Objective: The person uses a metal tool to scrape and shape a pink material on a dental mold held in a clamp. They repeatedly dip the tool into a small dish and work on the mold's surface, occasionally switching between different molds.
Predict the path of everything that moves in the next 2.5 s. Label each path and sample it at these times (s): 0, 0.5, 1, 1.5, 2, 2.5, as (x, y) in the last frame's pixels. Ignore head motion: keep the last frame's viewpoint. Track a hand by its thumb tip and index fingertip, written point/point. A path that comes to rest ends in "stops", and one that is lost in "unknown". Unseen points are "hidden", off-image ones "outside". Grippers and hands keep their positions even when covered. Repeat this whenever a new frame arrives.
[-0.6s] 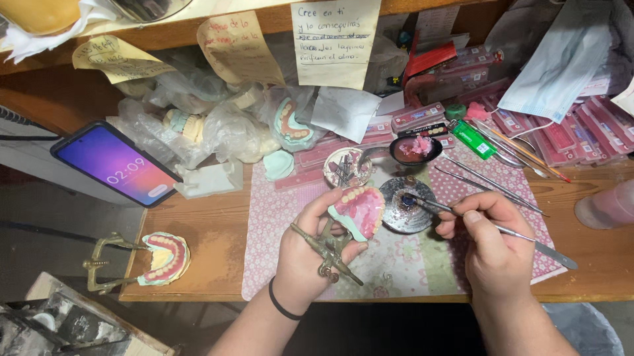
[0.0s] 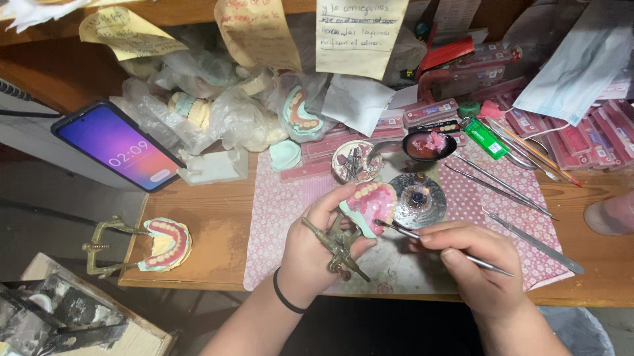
metal wax carving tool: (445, 248) (442, 248) (442, 249) (446, 235) (440, 239) (454, 247)
right hand: (445, 250)/(428, 244) (442, 250)/(427, 245) (443, 252)/(427, 247) (447, 240)/(432, 232) (441, 242)/(427, 232) (453, 251)/(436, 244)

